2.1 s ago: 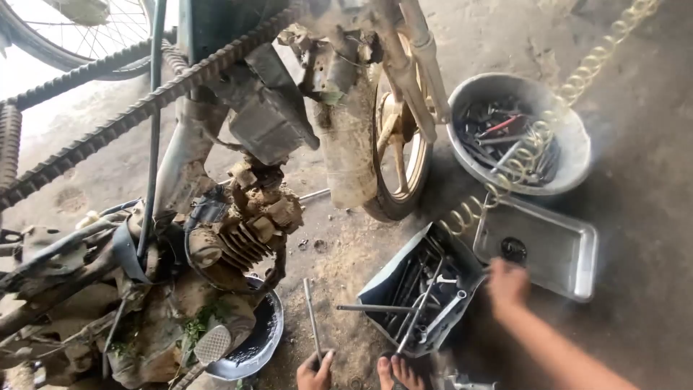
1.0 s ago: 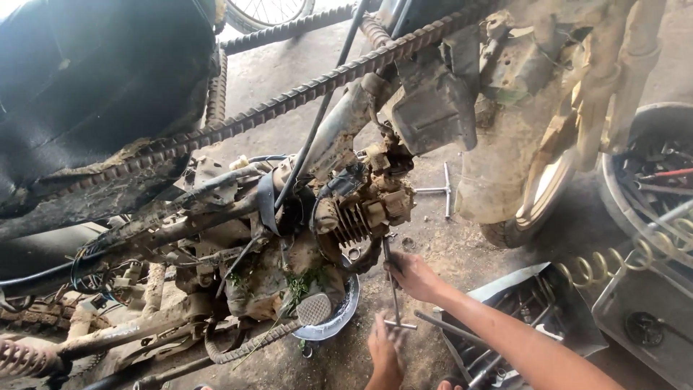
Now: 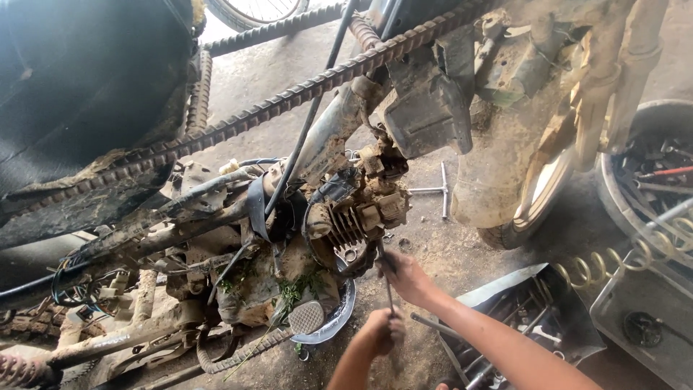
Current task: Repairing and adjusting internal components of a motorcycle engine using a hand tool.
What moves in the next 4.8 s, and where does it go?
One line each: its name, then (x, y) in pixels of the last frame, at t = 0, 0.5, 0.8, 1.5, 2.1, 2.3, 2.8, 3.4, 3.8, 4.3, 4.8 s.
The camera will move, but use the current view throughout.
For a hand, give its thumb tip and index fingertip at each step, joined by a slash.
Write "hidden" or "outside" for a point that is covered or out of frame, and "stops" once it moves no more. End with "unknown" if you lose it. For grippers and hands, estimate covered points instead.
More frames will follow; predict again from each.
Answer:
T-handle socket wrench: (389, 291) (383, 288) (382, 285) (380, 277) stops
left hand: (396, 314)/(401, 316) (385, 333)/(395, 317) (382, 315)/(401, 327) (389, 304)/(389, 304) (387, 302)/(384, 295) (390, 299)/(391, 303) (389, 302)/(388, 299) stops
right hand: (382, 264)/(377, 267) (377, 302)/(388, 310) (381, 295)/(373, 295) (377, 283)/(369, 285) (377, 281)/(370, 276) (371, 279)/(372, 279) (372, 277)/(378, 277) (373, 277)/(376, 277) (370, 275)/(378, 273) (370, 275)/(380, 266) (375, 273)/(374, 272)

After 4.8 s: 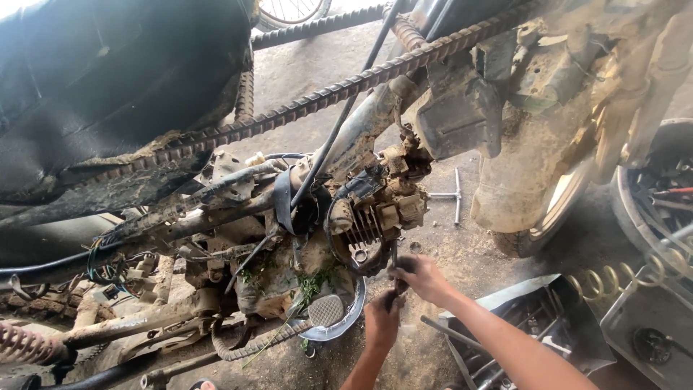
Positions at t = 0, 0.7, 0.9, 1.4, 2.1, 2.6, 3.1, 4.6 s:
T-handle socket wrench: (395, 278) (394, 277) (395, 278) (394, 279) (395, 330) (393, 330) (396, 341) (396, 340)
left hand: (400, 299)/(403, 298) (400, 297)/(404, 295) (399, 297)/(399, 290) (402, 299)/(403, 293) (404, 342)/(410, 353) (403, 344)/(410, 348) (404, 355)/(410, 356) (405, 351)/(412, 366)
right hand: (392, 273)/(390, 272) (392, 274)/(391, 275) (391, 273)/(389, 272) (392, 271)/(389, 269) (416, 286)/(414, 289) (414, 287)/(412, 289) (413, 287)/(409, 290) (402, 325)/(395, 323)

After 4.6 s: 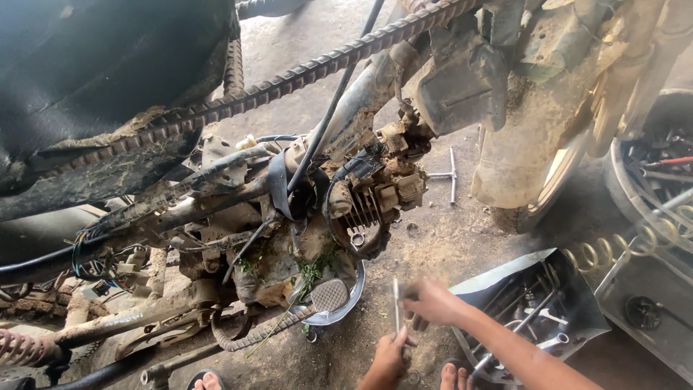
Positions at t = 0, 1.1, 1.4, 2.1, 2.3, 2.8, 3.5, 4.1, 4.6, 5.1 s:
T-handle socket wrench: (397, 321) (395, 323) (389, 320) (391, 319) (393, 319) (404, 314) (522, 286) (520, 288) (518, 295) (520, 283)
left hand: (406, 330)/(414, 345) (403, 334)/(410, 351) (399, 332)/(412, 347) (397, 330)/(410, 347) (402, 332)/(414, 349) (417, 334)/(431, 346) (418, 339)/(426, 342) (412, 336)/(419, 338) stops
right hand: (404, 305)/(397, 304) (415, 274)/(409, 279) (414, 273)/(409, 277) (417, 274)/(411, 278) (418, 276)/(412, 280) (405, 319)/(405, 311) (499, 287)/(500, 296) (504, 288)/(500, 296) (509, 292)/(507, 303) (514, 289)/(505, 296)

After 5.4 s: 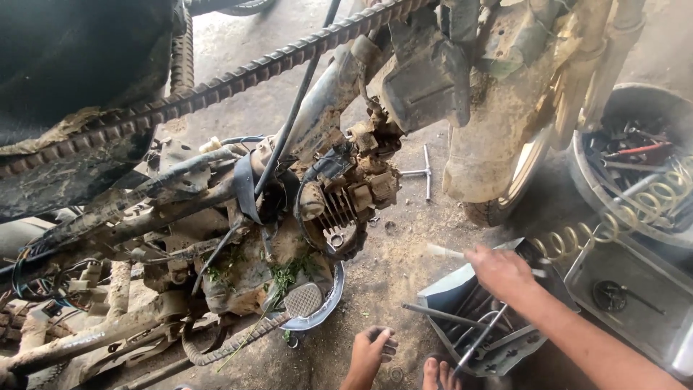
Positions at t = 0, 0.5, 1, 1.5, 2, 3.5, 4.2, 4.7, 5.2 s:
T-handle socket wrench: (487, 262) (487, 265) (494, 277) (440, 290) (390, 267) (375, 268) stops
left hand: (389, 331)/(395, 335) (383, 329)/(391, 332) (381, 329)/(388, 330) (397, 299)/(391, 284) (388, 302)/(386, 287) (386, 295)/(375, 296) (381, 297)/(380, 289) (377, 293)/(376, 284) (382, 287)/(378, 281)
right hand: (485, 266)/(476, 262) (479, 264)/(478, 271) (488, 287)/(486, 292) (450, 300)/(435, 291) (385, 270)/(381, 279) (370, 254)/(366, 255) (369, 255)/(366, 259) (369, 248)/(365, 252) (369, 250)/(366, 247)

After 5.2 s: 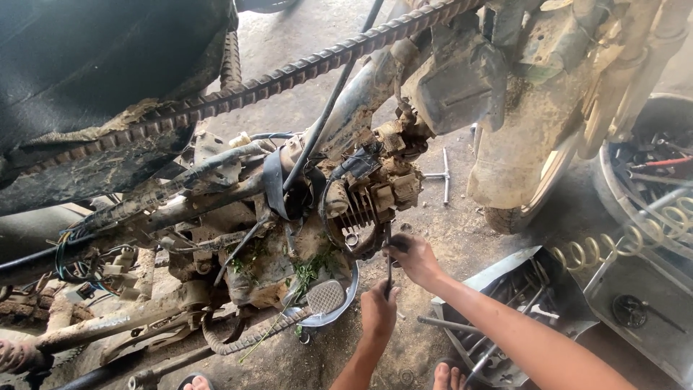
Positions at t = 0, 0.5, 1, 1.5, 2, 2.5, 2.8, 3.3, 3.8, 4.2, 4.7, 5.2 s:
T-handle socket wrench: (389, 270) (388, 271) (388, 271) (388, 286) (394, 305) (388, 298) (386, 289) (393, 269) (379, 267) (376, 265) (370, 270) (369, 274)
left hand: (396, 289)/(392, 282) (400, 293)/(390, 294) (394, 291)/(390, 291) (397, 313)/(398, 310) (394, 327)/(398, 326) (386, 327)/(382, 320) (386, 320)/(387, 316) (396, 303)/(401, 296) (390, 286)/(382, 276) (384, 293)/(383, 287) (362, 286)/(372, 284) (363, 288)/(375, 290)
right hand: (386, 251)/(383, 248) (384, 250)/(381, 246) (384, 249)/(383, 253) (391, 237)/(390, 229) (387, 228)/(390, 227) (481, 256)/(481, 251) (646, 286)/(638, 289) (426, 253)/(422, 245) (381, 236)/(375, 234) (381, 237)/(378, 232) (378, 233)/(377, 233) (365, 273)/(365, 277)

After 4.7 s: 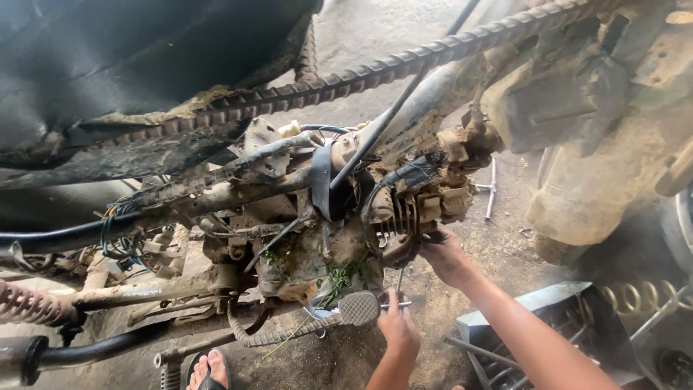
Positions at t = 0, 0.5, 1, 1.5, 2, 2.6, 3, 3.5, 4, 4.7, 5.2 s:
left hand: (388, 292)/(398, 291) (387, 292)/(398, 296) (401, 305)/(407, 307) (394, 306)/(387, 312) (392, 295)/(398, 301) (385, 303)/(399, 306) (394, 300)/(394, 310) (399, 299)/(407, 308) (387, 308)/(397, 303) (380, 312)/(393, 310) (384, 301)/(406, 311)
right hand: (414, 241)/(414, 241) (394, 280)/(393, 285) (389, 284)/(399, 268) (390, 298)/(389, 304) (393, 295)/(400, 299) (395, 294)/(403, 301) (396, 294)/(400, 300) (396, 295)/(396, 296) (396, 289)/(395, 293) (388, 283)/(390, 284) (393, 280)/(391, 284)

